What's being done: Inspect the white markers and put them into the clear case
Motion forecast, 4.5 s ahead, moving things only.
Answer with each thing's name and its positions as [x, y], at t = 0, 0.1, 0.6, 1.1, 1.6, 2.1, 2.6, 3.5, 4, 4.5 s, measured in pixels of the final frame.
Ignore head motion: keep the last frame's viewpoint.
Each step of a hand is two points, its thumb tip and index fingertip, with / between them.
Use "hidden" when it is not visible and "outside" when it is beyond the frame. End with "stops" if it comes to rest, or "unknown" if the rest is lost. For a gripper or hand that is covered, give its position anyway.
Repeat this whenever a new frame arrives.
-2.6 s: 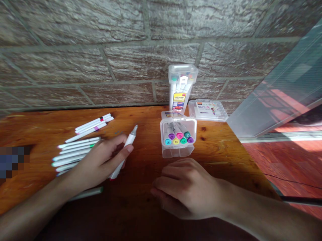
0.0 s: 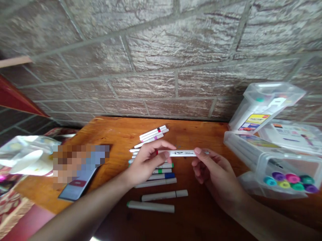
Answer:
white marker with red end and gray cap: [182, 153] [179, 153] [175, 154] [176, 153] [175, 158] [178, 160] [180, 161] stops
left hand: [172, 152]/[176, 151] [169, 148]/[172, 148] [160, 146]/[167, 148] [162, 146]/[165, 148] [164, 157]/[165, 155] [162, 158]/[165, 158] [166, 163]/[167, 157] [170, 158]/[166, 158] [170, 163]/[168, 158] [169, 159]/[166, 157]
right hand: [194, 149]/[194, 161] [191, 151]/[193, 162] [188, 156]/[187, 159] [190, 157]/[188, 158] [190, 158]/[190, 159] [190, 158]/[191, 161] [189, 160]/[193, 161] stops

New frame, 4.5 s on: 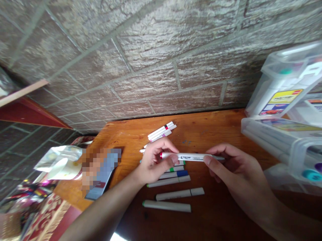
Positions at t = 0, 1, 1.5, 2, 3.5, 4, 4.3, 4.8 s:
left hand: [178, 158]/[176, 156] [179, 160]/[177, 156] [171, 160]/[177, 154] [168, 159]/[178, 154] [166, 159]/[180, 153] [166, 159]/[180, 152] [168, 156]/[179, 151] [177, 158]/[176, 154]

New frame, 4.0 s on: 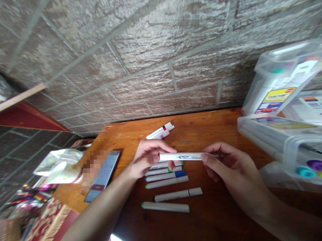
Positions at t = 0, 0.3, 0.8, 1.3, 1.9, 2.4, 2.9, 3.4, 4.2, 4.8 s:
left hand: [163, 159]/[177, 153] [165, 157]/[176, 151] [174, 158]/[173, 154] [174, 159]/[174, 155] [165, 156]/[175, 150] [161, 150]/[175, 147] [167, 148]/[175, 146] [176, 155]/[179, 150] [178, 159]/[181, 152] [178, 160]/[182, 153]
right hand: [200, 154]/[203, 157] [200, 153]/[203, 156] [198, 156]/[202, 158] [198, 154]/[202, 157] [200, 152]/[205, 157] [197, 153]/[200, 152] [196, 153]/[197, 152] [196, 154]/[199, 155] [195, 157]/[195, 153] [195, 156]/[195, 154]

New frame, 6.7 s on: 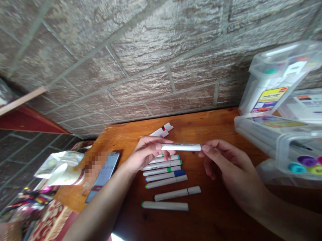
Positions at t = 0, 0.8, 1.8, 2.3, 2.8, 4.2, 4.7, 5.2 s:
left hand: [163, 147]/[173, 143] [158, 148]/[173, 143] [166, 145]/[173, 142] [172, 148]/[174, 145] [173, 152]/[173, 146] stops

